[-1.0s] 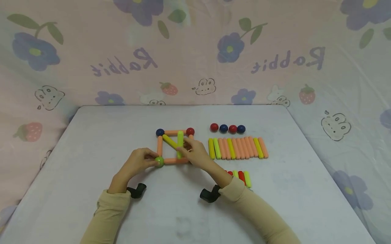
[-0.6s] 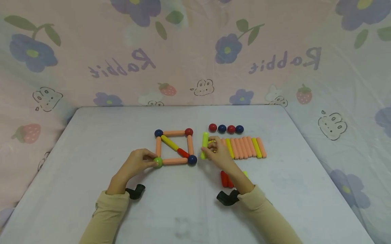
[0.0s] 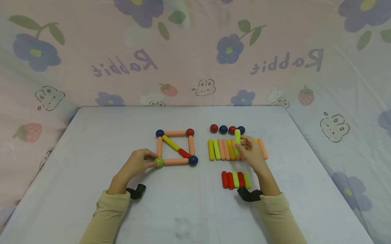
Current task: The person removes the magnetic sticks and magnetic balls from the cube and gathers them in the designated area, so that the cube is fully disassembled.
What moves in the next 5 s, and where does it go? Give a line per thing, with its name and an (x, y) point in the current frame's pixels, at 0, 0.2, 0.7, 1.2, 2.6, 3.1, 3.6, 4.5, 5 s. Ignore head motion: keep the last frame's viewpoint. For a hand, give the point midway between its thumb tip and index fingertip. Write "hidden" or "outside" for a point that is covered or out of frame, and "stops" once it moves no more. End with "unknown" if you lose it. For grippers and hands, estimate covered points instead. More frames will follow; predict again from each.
long lime-green magnetic stick: (238, 142) (247, 141) (267, 143) (267, 149) stops
right hand: (239, 141) (249, 140) (269, 144) (271, 149) (197, 162) (190, 161) stops

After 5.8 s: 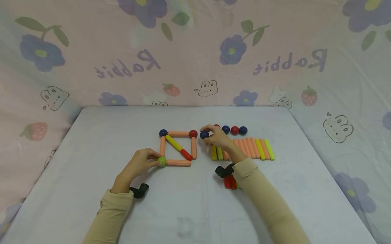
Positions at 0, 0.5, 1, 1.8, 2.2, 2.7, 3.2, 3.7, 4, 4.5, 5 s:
blue magnetic ball: (205, 135) (208, 127) stops
long peach magnetic stick: (178, 163) (178, 163) (178, 163) (178, 163) (176, 163) (176, 163) (183, 158) (198, 150) (203, 147) (208, 148) (209, 149)
right hand: (204, 136) (207, 128) (208, 127) (187, 145) (169, 161) (168, 161) (176, 155) (195, 142) (202, 139) (207, 139) (207, 139)

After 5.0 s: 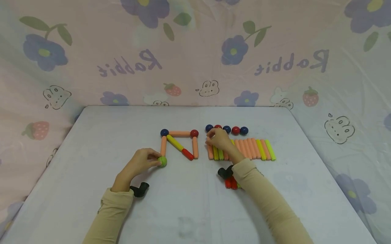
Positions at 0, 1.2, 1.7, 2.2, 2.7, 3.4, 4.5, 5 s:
long peach magnetic stick: (195, 148) (191, 150) (193, 151) (204, 147) stops
short red magnetic stick: (188, 155) (188, 155) (188, 155) (188, 155) (188, 155) (179, 156) (182, 155) (189, 162)
right hand: (208, 139) (193, 143) (194, 143) (203, 139) (203, 139) (180, 155) (182, 155) (188, 160)

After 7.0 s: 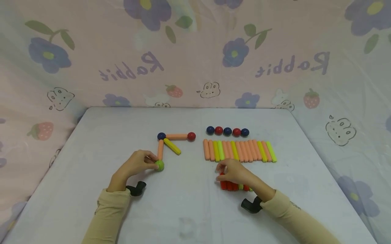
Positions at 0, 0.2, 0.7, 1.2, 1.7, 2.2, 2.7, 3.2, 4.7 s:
long yellow magnetic stick: (172, 146) (172, 146) (172, 146) (170, 145) (170, 145) (171, 145) (175, 155) (190, 158) (202, 150)
right hand: (218, 177) (211, 176) (182, 159) (168, 142) (170, 143) (169, 144) (172, 151) (188, 151) (202, 142)

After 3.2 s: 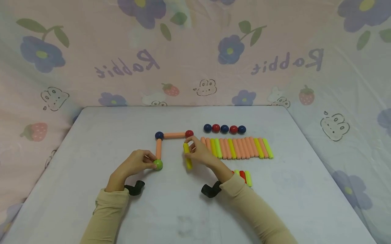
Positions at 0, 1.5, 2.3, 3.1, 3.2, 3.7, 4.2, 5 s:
long yellow magnetic stick: (188, 156) (199, 147) stops
green magnetic ball: (158, 165) (158, 164) (158, 165) (158, 165) (159, 166) (166, 170) (176, 169) (185, 162)
long peach magnetic stick: (159, 149) (159, 149) (159, 149) (159, 150) (159, 151) (160, 156) (164, 160) (169, 163)
blue magnetic ball: (159, 136) (159, 136) (159, 136) (159, 136) (159, 137) (156, 142) (152, 149) (152, 162)
long peach magnetic stick: (174, 135) (174, 135) (174, 135) (174, 135) (174, 135) (170, 138) (164, 140) (156, 147)
red magnetic ball: (189, 134) (189, 134) (189, 134) (189, 134) (189, 134) (183, 133) (175, 130) (159, 134)
left hand: (157, 166) (157, 165) (154, 147) (161, 134) (160, 135) (157, 141) (153, 149) (154, 163)
right hand: (186, 150) (199, 140) (169, 163) (159, 167) (160, 167) (167, 170) (176, 170) (183, 165)

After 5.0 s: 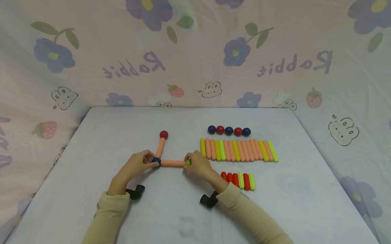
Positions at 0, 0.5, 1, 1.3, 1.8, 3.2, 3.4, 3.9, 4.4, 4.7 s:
green magnetic ball: (188, 163) (189, 161) (195, 149) (198, 136) (201, 129) stops
right hand: (186, 166) (187, 164) (191, 150) (197, 138) (201, 129) (179, 147) (171, 158) (163, 165) (165, 165) (165, 163)

